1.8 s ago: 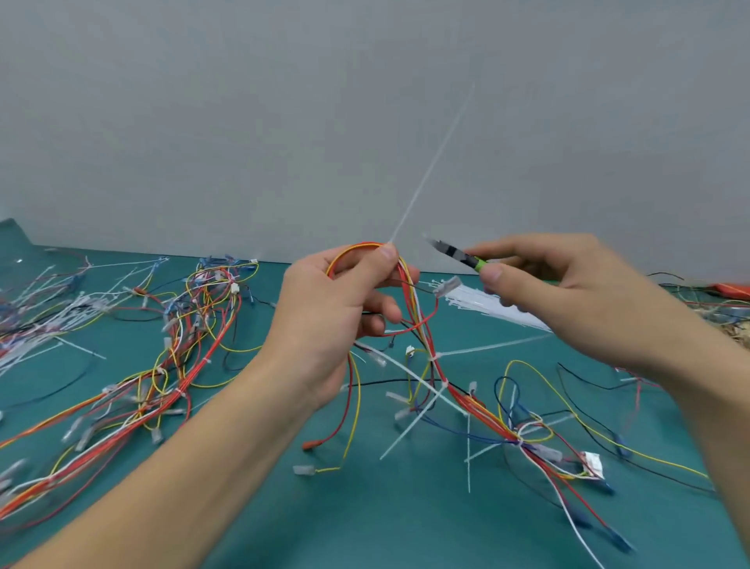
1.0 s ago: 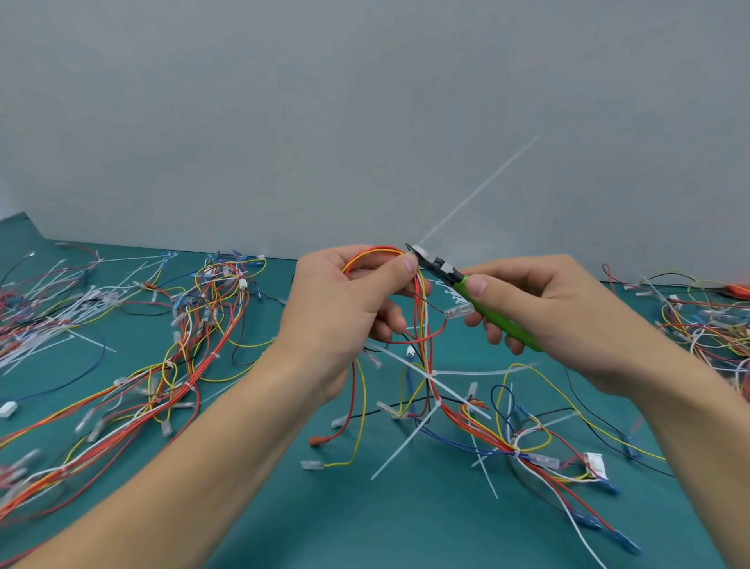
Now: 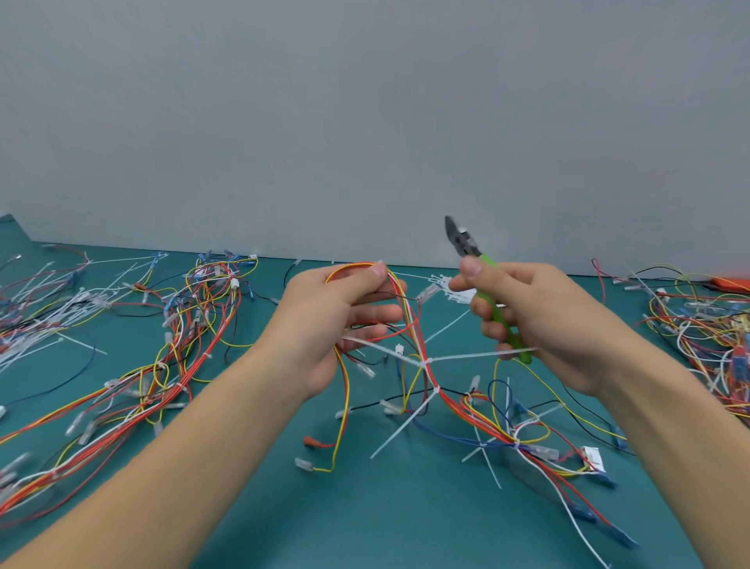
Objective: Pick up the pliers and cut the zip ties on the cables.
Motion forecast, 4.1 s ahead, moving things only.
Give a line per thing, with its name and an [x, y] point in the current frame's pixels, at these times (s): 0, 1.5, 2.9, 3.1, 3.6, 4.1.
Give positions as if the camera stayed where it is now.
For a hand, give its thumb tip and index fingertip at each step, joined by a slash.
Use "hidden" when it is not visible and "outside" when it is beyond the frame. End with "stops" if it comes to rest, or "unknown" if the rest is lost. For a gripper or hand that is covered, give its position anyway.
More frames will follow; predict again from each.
green-handled cutting pliers: [485, 265] [563, 193] [465, 305] [465, 305] [452, 312] [504, 268]
multicolored wire harness with zip ties: [427, 370] [465, 349] [419, 341] [419, 344] [416, 345] [430, 341]
left hand: [384, 269]/[392, 282] [416, 253]/[443, 247] [395, 259]/[402, 254] [394, 261]/[402, 253] [393, 267]/[402, 258] [345, 221]/[352, 243]
right hand: [451, 268]/[454, 296] [509, 239]/[502, 203] [464, 266]/[426, 335] [458, 272]/[424, 331] [453, 277]/[424, 330] [473, 286]/[480, 288]

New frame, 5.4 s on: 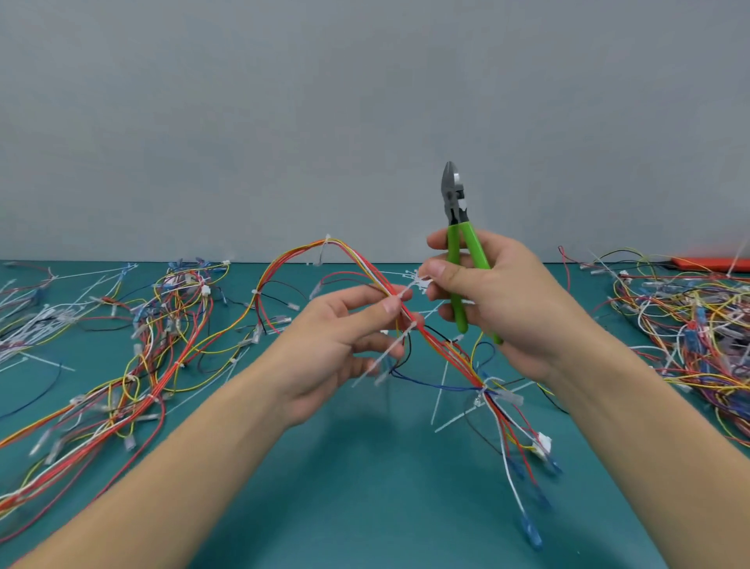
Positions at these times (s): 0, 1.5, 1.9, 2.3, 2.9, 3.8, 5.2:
green-handled cutting pliers: [462, 238] [428, 310] [421, 317] [422, 322] [423, 321] [422, 323] [395, 309]
multicolored wire harness with zip ties: [410, 319] [367, 295] [369, 298] [371, 301] [372, 304] [375, 307] [377, 316]
left hand: [400, 305]/[411, 302] [355, 273]/[344, 273] [360, 276]/[348, 277] [362, 277]/[350, 281] [362, 280]/[350, 285] [369, 286]/[357, 293] [370, 310]/[374, 307]
right hand: [426, 267]/[426, 249] [408, 288]/[407, 323] [401, 294]/[400, 327] [400, 297]/[399, 331] [403, 298]/[403, 332] [401, 298]/[399, 332] [370, 334]/[382, 317]

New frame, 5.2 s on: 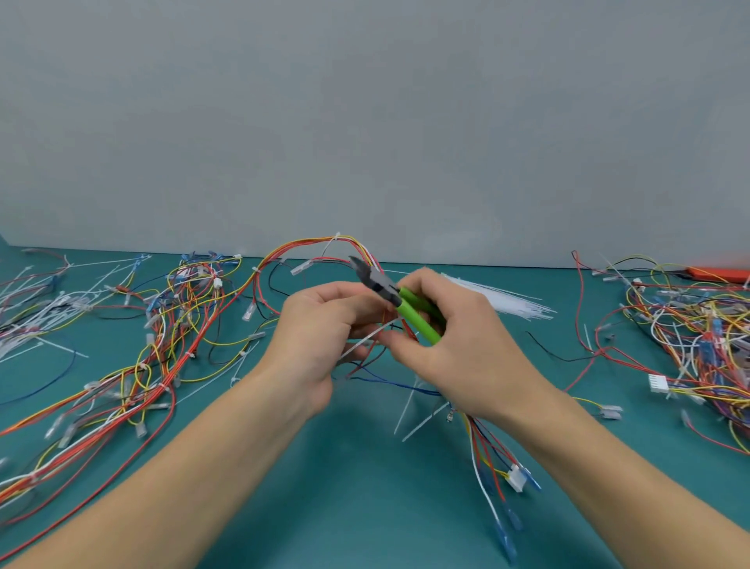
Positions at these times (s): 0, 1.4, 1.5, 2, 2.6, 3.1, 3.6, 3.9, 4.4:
green-handled cutting pliers: [408, 309] [439, 310] [439, 307] [430, 312] [428, 317] [425, 316] [431, 332] [455, 288] [440, 297]
multicolored wire harness with zip ties: [389, 314] [379, 305] [378, 303] [385, 307] [384, 310] [388, 314] [390, 318] [387, 313] [393, 314]
left hand: [382, 308]/[386, 306] [372, 279]/[345, 260] [372, 278]/[345, 260] [379, 284]/[353, 264] [375, 285]/[348, 267] [379, 290]/[350, 271] [383, 292]/[356, 273] [373, 283]/[345, 266] [376, 292]/[377, 263]
right hand: [382, 332]/[394, 315] [421, 315]/[429, 331] [416, 311]/[428, 332] [409, 315]/[417, 336] [411, 322]/[415, 338] [405, 317]/[425, 350] [410, 307]/[416, 345] [427, 311]/[435, 313] [411, 320]/[408, 305]

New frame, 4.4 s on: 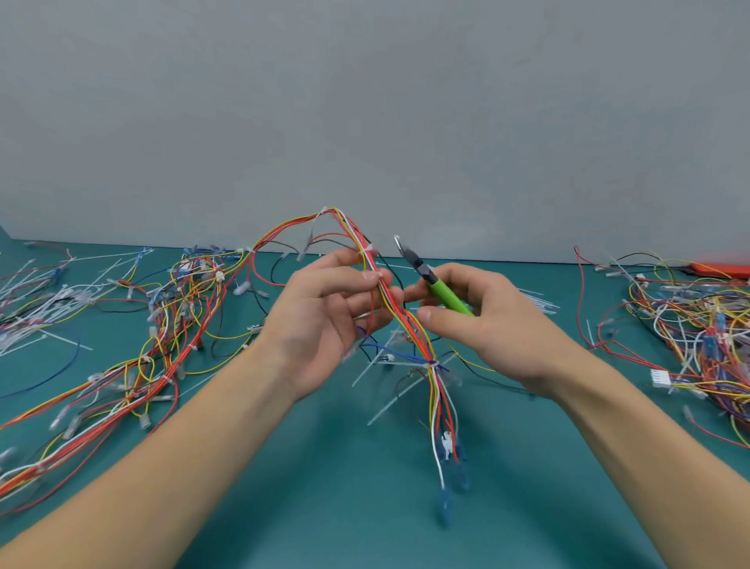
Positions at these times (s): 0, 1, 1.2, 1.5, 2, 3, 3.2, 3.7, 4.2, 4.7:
green-handled cutting pliers: [443, 291] [452, 278] [461, 272] [456, 282] [468, 300] [478, 284] [481, 267] [446, 291] [472, 282] [456, 308]
multicolored wire harness with zip ties: [396, 307] [416, 331] [410, 334] [404, 338] [409, 343] [391, 354] [394, 353] [386, 355] [407, 333] [396, 329]
left hand: [379, 285]/[380, 256] [417, 312]/[402, 279] [408, 321]/[431, 317] [402, 319]/[419, 307] [419, 332]/[443, 303] [418, 325]/[423, 317] [420, 323]/[423, 320] [417, 317]/[415, 301] [374, 294]/[375, 320] [419, 315]/[428, 310]
right hand: [413, 313]/[411, 299] [428, 300]/[427, 288] [432, 298]/[434, 282] [424, 306]/[427, 289] [438, 323]/[410, 299] [448, 306]/[441, 298] [447, 292]/[448, 277] [417, 326]/[420, 302] [429, 306]/[433, 286] [412, 324]/[402, 310]

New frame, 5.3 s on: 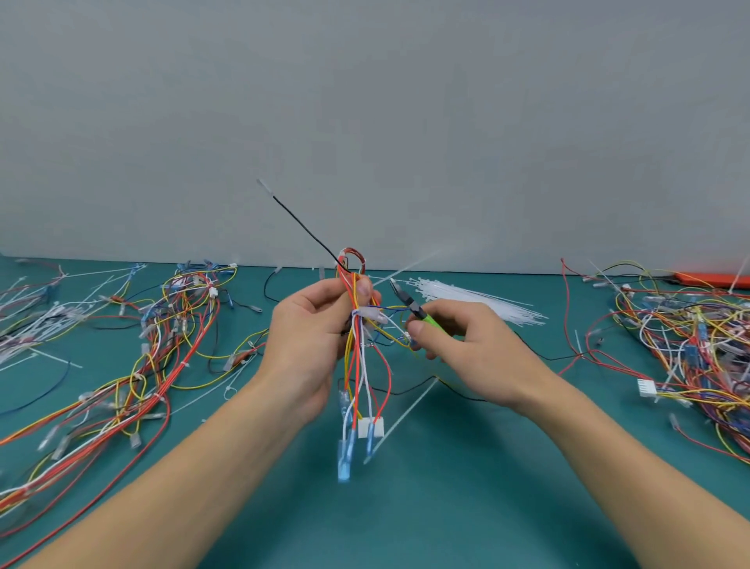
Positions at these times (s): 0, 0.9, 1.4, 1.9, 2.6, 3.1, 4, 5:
green-handled cutting pliers: [427, 319] [411, 317] [407, 316] [405, 317] [432, 286] [435, 286] [460, 280] [462, 285]
multicolored wire harness with zip ties: [356, 323] [359, 328] [357, 330] [356, 331] [357, 331] [349, 324] [406, 317] [392, 324]
left hand: [371, 282]/[377, 289] [375, 289]/[379, 291] [375, 292]/[382, 294] [375, 294]/[381, 297] [372, 297]/[377, 298] [365, 295]/[369, 290] [378, 300]/[380, 298] [386, 326]/[399, 310]
right hand: [408, 320]/[407, 337] [406, 323]/[406, 346] [407, 321]/[403, 347] [406, 323]/[405, 352] [422, 291]/[429, 324] [396, 302]/[415, 309] [417, 297]/[427, 281] [430, 304]/[433, 289]

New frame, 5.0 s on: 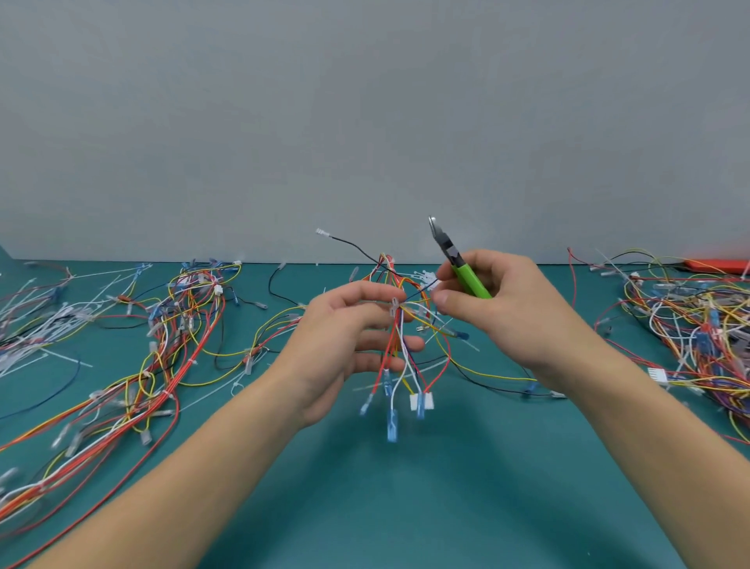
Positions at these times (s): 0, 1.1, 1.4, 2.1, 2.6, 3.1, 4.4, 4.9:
green-handled cutting pliers: [466, 276] [443, 297] [458, 291] [502, 270] [468, 307] [438, 312] [431, 320] [446, 293]
multicolored wire harness with zip ties: [397, 317] [394, 337] [393, 329] [386, 323] [384, 305] [375, 295] [378, 303] [377, 303]
left hand: [391, 319]/[404, 302] [419, 329]/[398, 332] [400, 329]/[415, 317] [388, 315]/[403, 294] [386, 305]/[401, 292] [378, 294]/[378, 272] [384, 306]/[375, 290] [384, 301]/[376, 288]
right hand: [435, 296]/[438, 281] [421, 316]/[422, 307] [431, 311]/[438, 302] [483, 315]/[471, 282] [445, 326]/[450, 324] [414, 319]/[437, 331] [407, 322]/[427, 345] [420, 290]/[433, 322]

